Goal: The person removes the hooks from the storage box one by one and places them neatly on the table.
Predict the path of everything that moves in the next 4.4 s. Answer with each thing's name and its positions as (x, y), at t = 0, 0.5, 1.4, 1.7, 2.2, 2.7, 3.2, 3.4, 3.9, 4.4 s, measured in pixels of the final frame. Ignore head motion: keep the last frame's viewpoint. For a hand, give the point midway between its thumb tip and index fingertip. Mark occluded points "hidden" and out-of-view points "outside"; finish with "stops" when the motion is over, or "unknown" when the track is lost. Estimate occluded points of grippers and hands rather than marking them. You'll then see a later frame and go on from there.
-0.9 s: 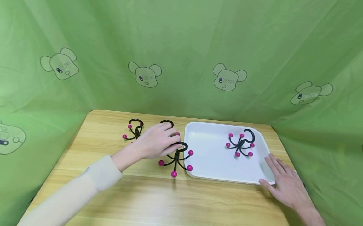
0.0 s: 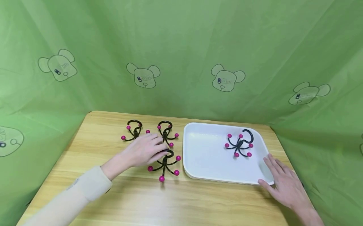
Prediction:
left hand: (176, 151) (176, 153) (175, 153) (177, 153) (186, 150) (205, 148) (225, 148) (233, 147) (246, 141) (252, 136)

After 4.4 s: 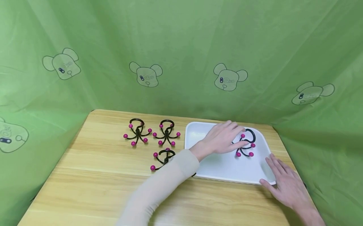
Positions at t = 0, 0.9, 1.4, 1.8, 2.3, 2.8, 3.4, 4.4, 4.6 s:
left hand: (254, 136) (263, 135) (264, 136) (260, 135) (259, 133) (257, 134) (258, 133) (257, 128) (258, 127)

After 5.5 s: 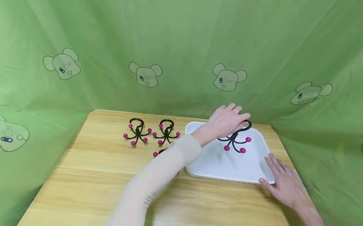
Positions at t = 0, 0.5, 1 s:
black hook with pink ball tips: (235, 136) (228, 135) (216, 132)
left hand: (255, 121) (246, 120) (233, 115)

